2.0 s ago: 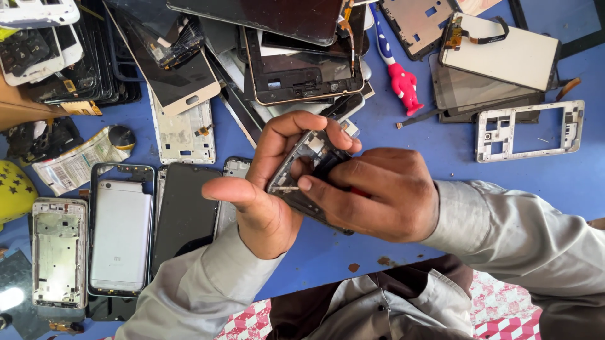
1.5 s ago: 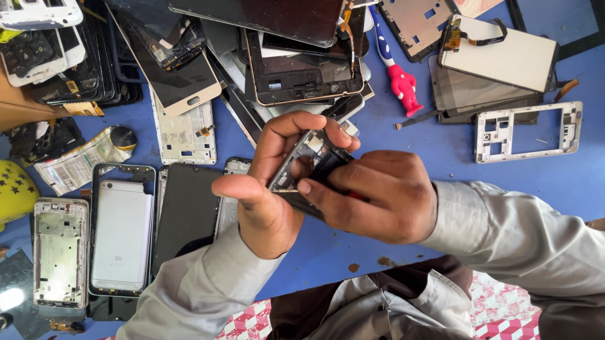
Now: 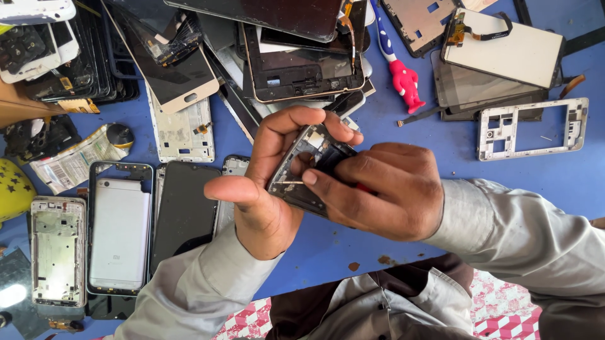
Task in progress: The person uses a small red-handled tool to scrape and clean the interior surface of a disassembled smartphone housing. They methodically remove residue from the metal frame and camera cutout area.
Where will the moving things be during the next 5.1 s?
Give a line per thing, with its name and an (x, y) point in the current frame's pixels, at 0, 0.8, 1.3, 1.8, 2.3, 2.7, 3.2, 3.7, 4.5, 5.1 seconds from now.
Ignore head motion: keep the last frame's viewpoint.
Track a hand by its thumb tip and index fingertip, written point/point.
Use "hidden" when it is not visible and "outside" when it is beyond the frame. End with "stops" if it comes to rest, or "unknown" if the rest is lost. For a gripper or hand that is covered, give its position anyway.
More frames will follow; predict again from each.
dark smartphone housing: (318, 174) (317, 178) (319, 179) (323, 170) (319, 176) (321, 177) (321, 173) (320, 183) (317, 182) (317, 191)
small red-handled screwdriver: (344, 186) (346, 173) (345, 175) (337, 190) (345, 179) (343, 182) (338, 198) (341, 186) (340, 185) (345, 179)
left hand: (207, 197)/(316, 126) (203, 187)/(311, 124) (209, 186)/(309, 129) (210, 178)/(313, 127) (204, 187)/(312, 125) (204, 191)/(314, 123) (205, 190)/(316, 130) (191, 194)/(317, 136) (200, 204)/(316, 132) (196, 209)/(318, 125)
right hand: (326, 182)/(308, 175) (328, 169)/(315, 159) (325, 180)/(315, 164) (325, 190)/(307, 178) (326, 184)/(314, 167) (324, 188)/(315, 170) (317, 193)/(311, 188) (314, 185)/(309, 176) (316, 185)/(314, 182) (333, 180)/(319, 174)

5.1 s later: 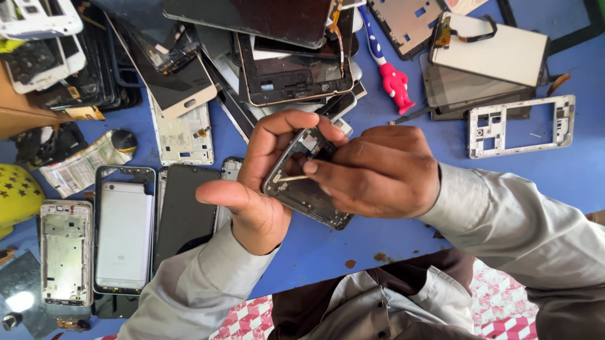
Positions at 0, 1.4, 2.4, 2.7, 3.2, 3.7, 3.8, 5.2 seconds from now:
dark smartphone housing: (312, 183) (302, 205) (320, 225) (330, 233) (323, 226) (313, 230) (312, 232) (303, 222)
small red-handled screwdriver: (338, 173) (439, 62) (432, 125) (472, 109) (450, 126) (437, 132) (437, 133) (337, 203)
left hand: (197, 198)/(313, 122) (213, 179)/(301, 137) (219, 206)/(306, 146) (222, 218)/(312, 159) (235, 195)/(325, 152) (187, 206)/(310, 163) (183, 206)/(310, 163) (177, 158)/(313, 143)
right hand: (328, 175)/(313, 167) (426, 58)/(433, 42) (406, 108)/(417, 114) (432, 86)/(440, 89) (435, 111)/(445, 120) (416, 115)/(426, 126) (415, 117)/(424, 127) (318, 204)/(291, 212)

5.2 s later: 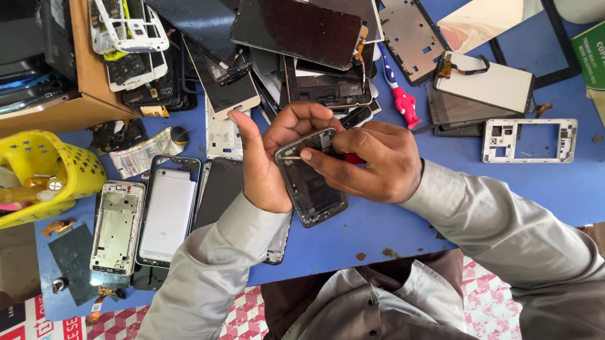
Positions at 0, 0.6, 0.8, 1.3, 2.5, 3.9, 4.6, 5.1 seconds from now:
left hand: (225, 116)/(324, 118) (231, 114)/(336, 122) (232, 113)/(337, 122) (233, 114)/(330, 127) (228, 135)/(324, 120) (228, 137)/(318, 122) (222, 135)/(310, 124) (226, 135)/(307, 122)
right hand: (325, 164)/(305, 156) (328, 165)/(309, 153) (327, 161)/(311, 152) (323, 163)/(308, 151) (325, 158)/(313, 146) (328, 154)/(320, 140) (328, 154)/(316, 139) (324, 159)/(313, 143)

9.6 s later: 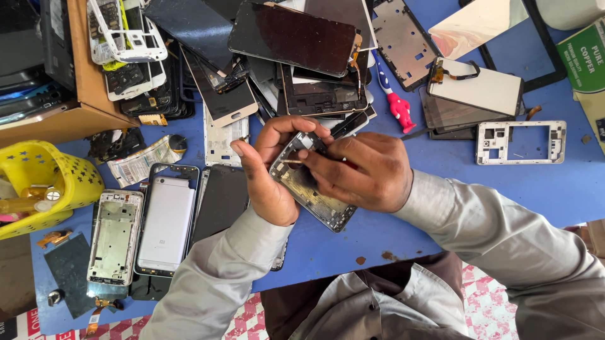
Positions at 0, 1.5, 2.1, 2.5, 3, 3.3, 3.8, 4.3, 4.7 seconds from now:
left hand: (227, 145)/(308, 135) (222, 148)/(310, 139) stops

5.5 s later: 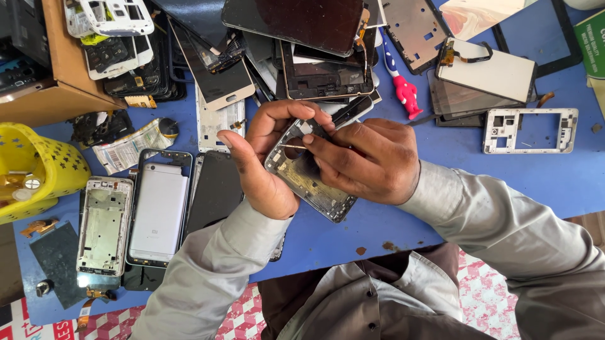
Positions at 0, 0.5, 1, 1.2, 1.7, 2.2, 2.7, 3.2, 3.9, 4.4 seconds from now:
dark smartphone housing: (312, 171) (311, 170) (311, 170) (312, 171) (311, 172) (313, 172) (312, 178) (307, 186) stops
left hand: (212, 137)/(307, 127) (214, 137)/(307, 126) (213, 136)/(306, 125) (214, 136)/(306, 127) (216, 137)/(308, 127) (218, 139)/(309, 128) (210, 133)/(320, 131) (207, 131)/(331, 141) (210, 132)/(329, 143) (207, 155)/(320, 141)
right hand: (324, 153)/(312, 141) (320, 155)/(310, 143) (321, 154)/(310, 140) (322, 153)/(310, 141) (318, 158)/(305, 146) (319, 156)/(305, 146) (315, 162)/(303, 150) (318, 166)/(306, 153) (317, 157)/(308, 149) (321, 150)/(314, 142)

